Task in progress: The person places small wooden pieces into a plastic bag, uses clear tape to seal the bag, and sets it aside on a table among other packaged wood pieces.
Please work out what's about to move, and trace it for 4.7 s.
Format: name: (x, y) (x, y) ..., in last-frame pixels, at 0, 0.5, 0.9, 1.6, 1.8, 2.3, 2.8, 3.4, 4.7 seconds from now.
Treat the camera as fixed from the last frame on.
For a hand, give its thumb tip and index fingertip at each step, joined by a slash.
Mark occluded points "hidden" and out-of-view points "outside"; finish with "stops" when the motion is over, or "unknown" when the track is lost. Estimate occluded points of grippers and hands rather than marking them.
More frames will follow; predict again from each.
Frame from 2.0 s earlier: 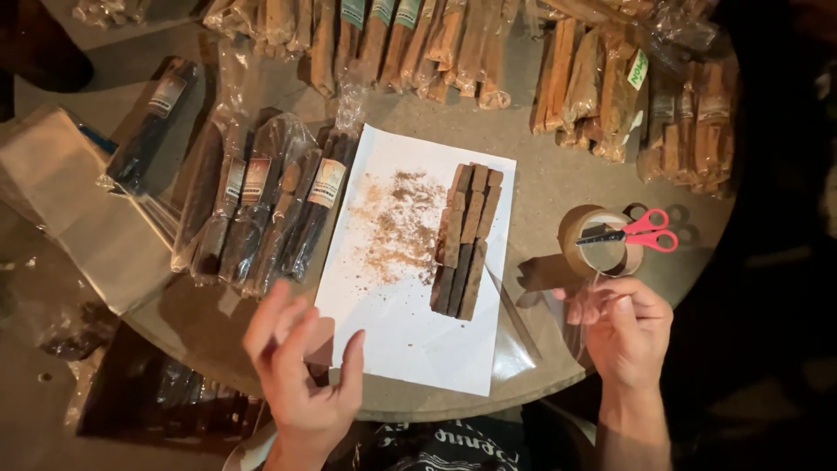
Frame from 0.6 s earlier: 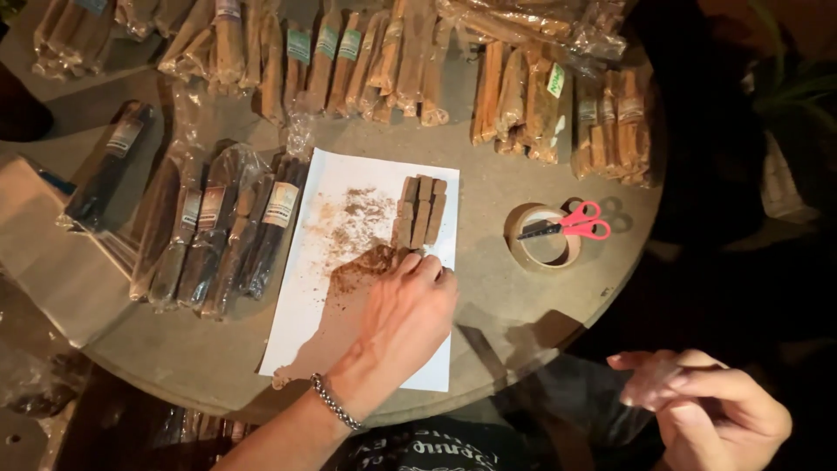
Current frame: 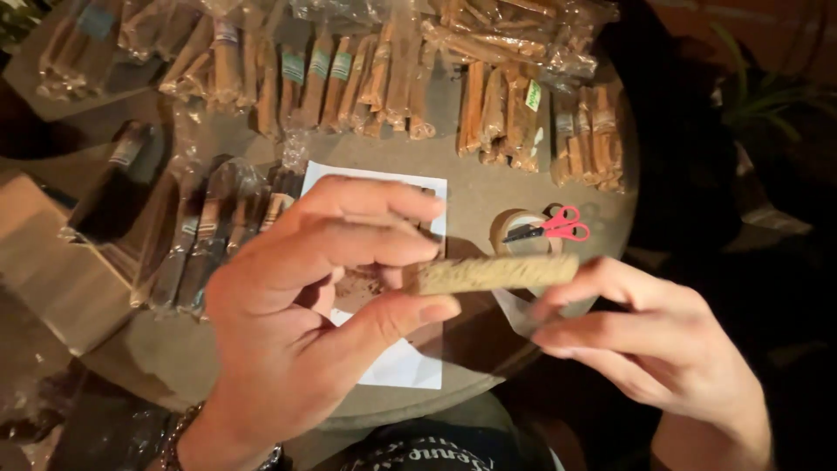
clear plastic bag: (526, 309) hidden hidden (511, 251) (536, 256) (581, 202) (585, 202) (555, 276) (393, 260)
long tan wooden stick: (494, 273) (508, 244) (496, 228) (547, 183) (536, 256) (568, 238) (570, 231) (553, 256) (476, 271)
left hand: (450, 299)/(422, 254) (524, 260)/(511, 213) (502, 228)/(481, 226) (549, 203)/(575, 131) (589, 201)/(573, 190) (444, 202)/(431, 211) (452, 253)/(468, 185) (577, 314)/(549, 297) (337, 239)/(342, 285)
right hand: (559, 353)/(546, 343) (512, 331)/(491, 313) (493, 315)/(481, 303) (545, 241)/(538, 233) (559, 223)/(551, 219) (608, 173)/(611, 163) (619, 172)/(622, 164) (584, 201)/(589, 211) (486, 279)/(482, 259)

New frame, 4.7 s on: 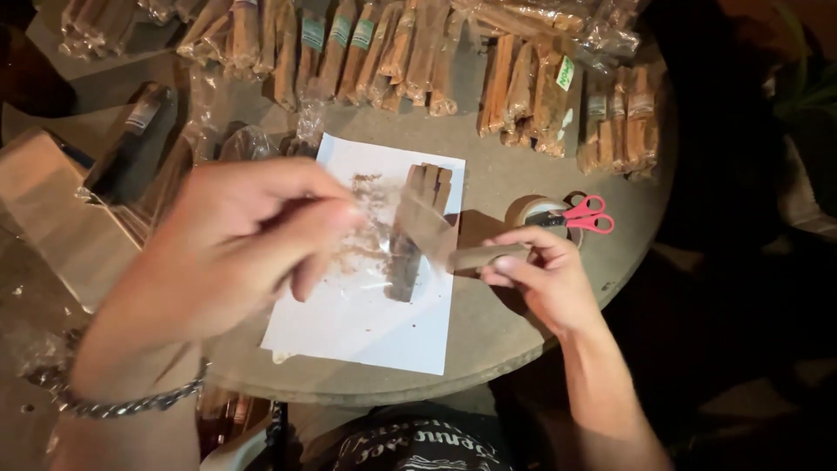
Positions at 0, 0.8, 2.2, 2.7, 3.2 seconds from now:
clear plastic bag: (399, 235) (415, 227) (589, 155) (598, 180) (562, 163)
long tan wooden stick: (489, 255) (446, 279) stops
left hand: (340, 209)/(344, 258) (367, 266)/(367, 276) (458, 149)/(466, 154) (460, 156)/(455, 168) (675, 35)/(659, 46)
right hand: (499, 264)/(497, 243) (463, 178)/(462, 112) (640, 140)/(634, 130) (669, 156)/(664, 142) (607, 150)/(598, 149)

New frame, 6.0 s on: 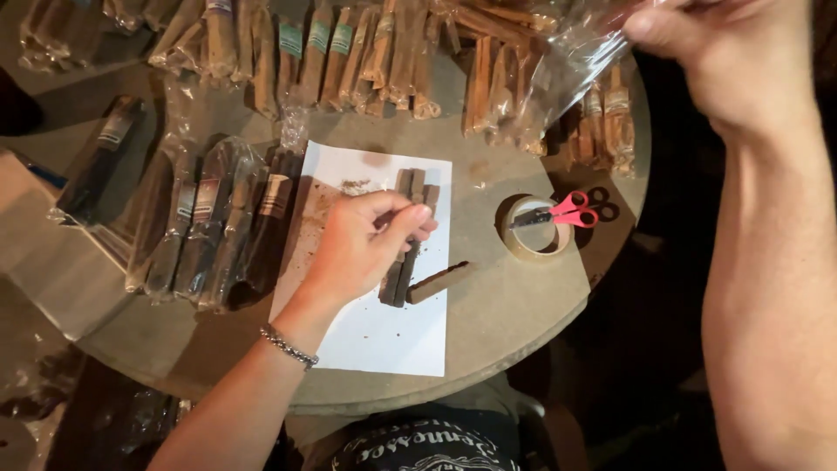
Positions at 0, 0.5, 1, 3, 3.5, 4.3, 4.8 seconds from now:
clear plastic bag: (569, 72) (569, 87) (569, 105) (528, 106) (548, 104) (355, 314) (363, 327)
short brown wooden piece: (526, 131) (521, 158) (515, 191) (495, 188) (486, 189) (282, 359) (274, 356)
long brown wooden stick: (430, 203) (430, 203) hidden (509, 151) (515, 148) (332, 335) (322, 345)
left hand: (419, 206)/(430, 222) (429, 204)/(418, 211) (436, 216)/(435, 223) (488, 211)/(488, 189) (470, 206)/(465, 199) (276, 345)/(268, 352) (268, 346)/(260, 304)

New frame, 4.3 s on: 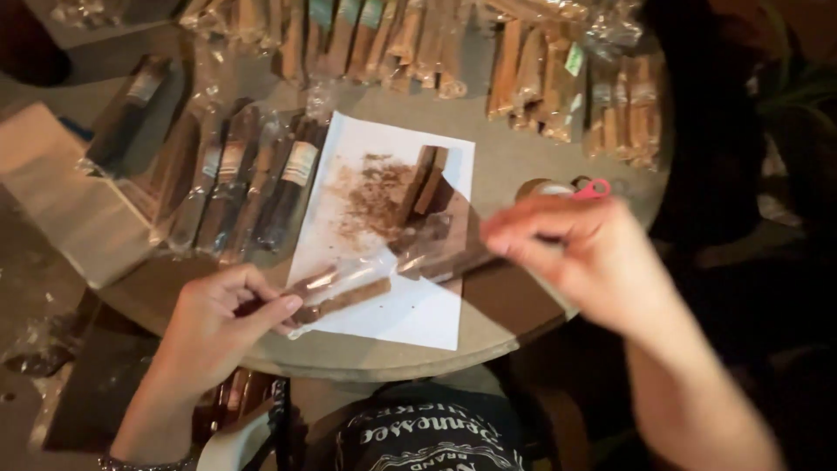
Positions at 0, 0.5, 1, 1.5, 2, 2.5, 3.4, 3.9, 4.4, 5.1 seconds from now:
clear plastic bag: (379, 277) (380, 295) (448, 302) (429, 292) (427, 291) (429, 295) (413, 304) (399, 308) (381, 315) (357, 307)
long tan wooden stick: (458, 266) (458, 266) hidden hidden hidden (500, 267) (470, 286) (453, 296) (417, 305) (405, 306)
short brown wooden piece: (306, 314) (291, 313) hidden hidden hidden hidden hidden hidden hidden (267, 330)
long brown wooden stick: (354, 296) (340, 309) hidden hidden hidden hidden hidden hidden hidden (318, 318)
left hand: (297, 305)/(288, 311) (287, 307)/(281, 266) (411, 278)/(489, 270) (439, 258)/(460, 268) (433, 253)/(444, 272) (435, 253)/(454, 266) (438, 257)/(465, 261) (442, 264)/(466, 267) (442, 274)/(465, 259) (290, 345)/(276, 303)
right hand: (497, 245)/(484, 241) (485, 303)/(477, 296) (466, 311)/(456, 299) (461, 300)/(450, 286) (487, 258)/(488, 238) (529, 270)/(525, 257) (502, 286)/(506, 244) (486, 297)/(487, 255) (461, 306)/(469, 255) (443, 324)/(456, 308)

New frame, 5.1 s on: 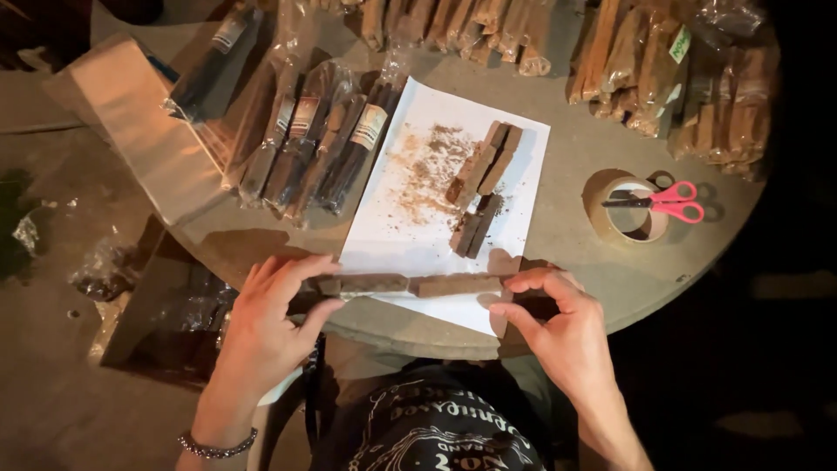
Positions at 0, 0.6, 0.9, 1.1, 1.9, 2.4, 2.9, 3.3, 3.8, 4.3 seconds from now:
short brown wooden piece: (330, 285) (332, 280) (333, 279) (336, 278) (353, 263) stops
long dark wooden stick: (483, 228) (483, 228) (483, 228) (483, 228) (483, 228) (483, 228) (487, 232) (577, 255) (543, 282) (491, 274)
left hand: (341, 304)/(333, 261) (346, 299)/(343, 269) (348, 299)/(344, 265) (348, 298)/(348, 270) (435, 207)/(452, 183) (448, 213)/(479, 181) (353, 259)/(345, 214) (331, 251)/(310, 217) (326, 250)/(302, 222) (327, 255)/(305, 226)
right hand: (493, 308)/(508, 293) (486, 309)/(500, 291) (492, 309)/(495, 290) (503, 310)/(511, 275) (513, 239)/(531, 170) (525, 231)/(522, 186) (513, 218)/(510, 213) (609, 265)/(607, 251) (581, 298)/(578, 287) (528, 289)/(531, 274)

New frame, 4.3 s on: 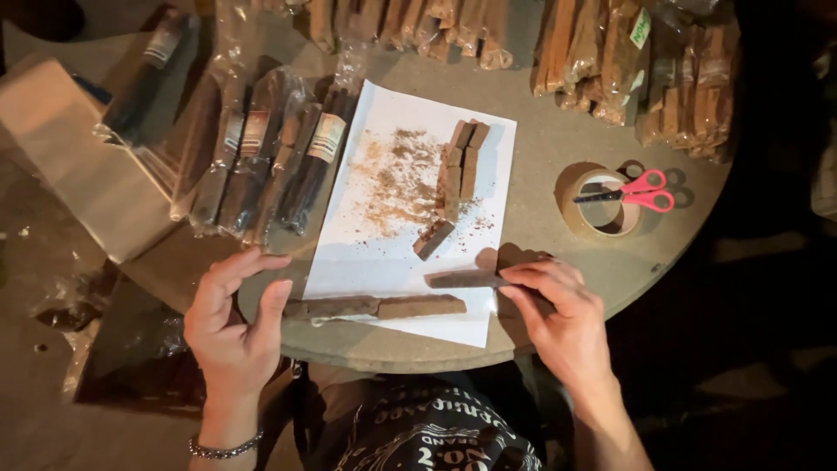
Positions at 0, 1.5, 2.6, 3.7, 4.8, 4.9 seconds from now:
clear plastic bag: (388, 298) (366, 292) (370, 297) (361, 297) (364, 289) (363, 289)
long tan wooden stick: (421, 306) (400, 303) (407, 303) (406, 301) (400, 301) (398, 301)
short brown wooden piece: (296, 309) (263, 320) stops
long brown wooden stick: (344, 306) (320, 312) (326, 312) (325, 312) (318, 310) (317, 310)
long dark wooden stick: (464, 279) (386, 279) (348, 291) (346, 291) (337, 290) (337, 290)
short dark wooden piece: (433, 238) (433, 238) (433, 238) (498, 275) (414, 279) (410, 281)
left hand: (286, 281)/(258, 253) (302, 324)/(258, 296) (307, 327)/(256, 286) (241, 324)/(184, 287) (288, 324)/(229, 288) (288, 325)/(228, 287)
right hand: (503, 292)/(505, 277) (461, 297)/(487, 222) (460, 303)/(461, 229) (515, 286)/(517, 242) (466, 275)/(459, 241) (465, 277)/(461, 244)

